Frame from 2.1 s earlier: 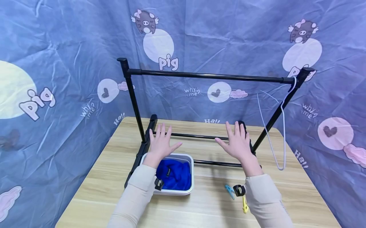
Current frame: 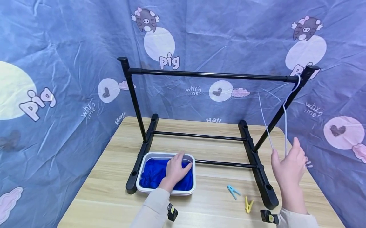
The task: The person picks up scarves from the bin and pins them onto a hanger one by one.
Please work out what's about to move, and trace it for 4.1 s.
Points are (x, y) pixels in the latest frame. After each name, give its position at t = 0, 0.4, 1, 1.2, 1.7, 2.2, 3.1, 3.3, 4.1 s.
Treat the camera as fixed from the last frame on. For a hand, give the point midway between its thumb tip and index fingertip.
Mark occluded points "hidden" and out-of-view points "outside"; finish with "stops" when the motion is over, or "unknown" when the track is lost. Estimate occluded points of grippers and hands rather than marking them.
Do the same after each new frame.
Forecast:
blue fringed scarf: (163, 174) (163, 174) (163, 174) (163, 174) (161, 170) (161, 169) stops
light blue wire hanger: (280, 113) (281, 112) (280, 112) (280, 111) (278, 111) (279, 111) (279, 112) (277, 111) (262, 106)
left hand: (191, 160) (189, 164) (192, 167) (191, 170) (191, 170) (190, 171) (186, 163) (184, 161) (177, 156)
right hand: (292, 145) (293, 147) (290, 147) (290, 147) (287, 147) (290, 146) (292, 145) (292, 144) (284, 144)

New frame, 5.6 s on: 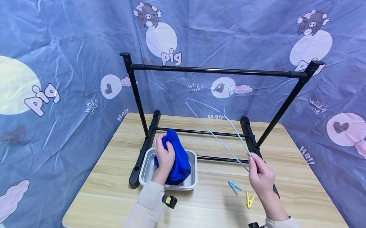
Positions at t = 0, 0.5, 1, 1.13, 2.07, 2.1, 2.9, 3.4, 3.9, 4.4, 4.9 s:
blue fringed scarf: (177, 160) (177, 154) (178, 148) (178, 148) (180, 147) (180, 147) (180, 148) (181, 153) (180, 156) (182, 157) (182, 158)
light blue wire hanger: (221, 120) (209, 123) (200, 127) (198, 127) (190, 130) (190, 130) (187, 129) (185, 131) (187, 130) (193, 127) (196, 124)
left hand: (169, 138) (169, 132) (169, 128) (170, 127) (168, 126) (168, 125) (169, 124) (176, 127) (186, 134) (188, 142) (192, 149)
right hand: (255, 158) (245, 162) unknown

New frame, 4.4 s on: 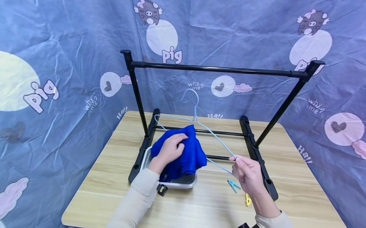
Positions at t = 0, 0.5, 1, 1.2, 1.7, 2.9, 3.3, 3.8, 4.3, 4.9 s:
left hand: (188, 141) (192, 147) (191, 147) (190, 142) (183, 130) (194, 145) (196, 152) (193, 145) (190, 136) (201, 140)
right hand: (238, 161) (241, 160) (241, 159) (241, 160) (237, 160) (242, 159) (245, 157) (244, 157) (242, 159) (246, 157)

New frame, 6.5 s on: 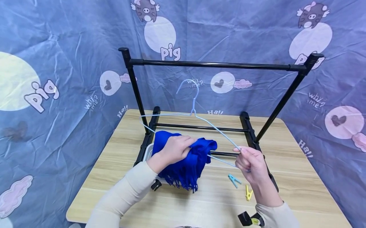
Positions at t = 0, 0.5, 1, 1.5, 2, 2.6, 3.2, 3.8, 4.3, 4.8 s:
blue fringed scarf: (184, 160) (182, 156) (183, 157) (184, 154) (181, 153) (183, 151) (182, 150) (183, 148) (183, 151) (183, 157)
light blue wire hanger: (193, 118) (188, 120) (193, 117) (198, 115) (196, 115) (198, 114) (198, 113) (199, 112) (197, 115) (194, 118)
left hand: (197, 143) (194, 131) (203, 139) (208, 151) (217, 158) (163, 127) (164, 128) (197, 142) (201, 145) (204, 152)

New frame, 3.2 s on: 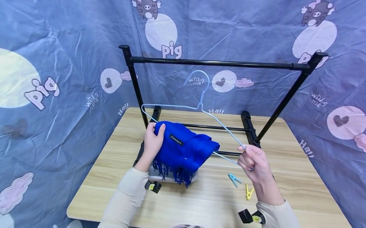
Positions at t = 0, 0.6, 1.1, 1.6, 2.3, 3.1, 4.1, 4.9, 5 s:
blue fringed scarf: (182, 149) (184, 147) (184, 151) (184, 157) (181, 153) (184, 154) (182, 157) stops
light blue wire hanger: (200, 113) (201, 111) (198, 114) (195, 117) (195, 115) (197, 116) (191, 119) stops
left hand: (164, 127) (198, 142) (202, 145) (205, 152) (208, 153) (201, 146) (196, 135) (207, 155) (207, 155)

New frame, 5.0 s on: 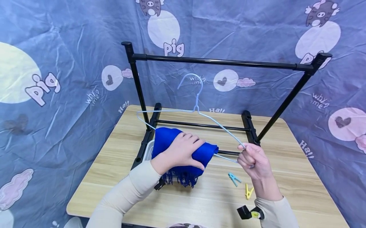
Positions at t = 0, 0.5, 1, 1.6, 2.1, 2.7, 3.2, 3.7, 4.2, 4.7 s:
left hand: (209, 155) (204, 150) (202, 150) (206, 147) (203, 145) (216, 151) (209, 145) (205, 142) (203, 135) (211, 144)
right hand: (248, 149) (250, 147) (250, 146) (253, 145) (254, 144) (250, 145) (248, 143) (246, 144) stops

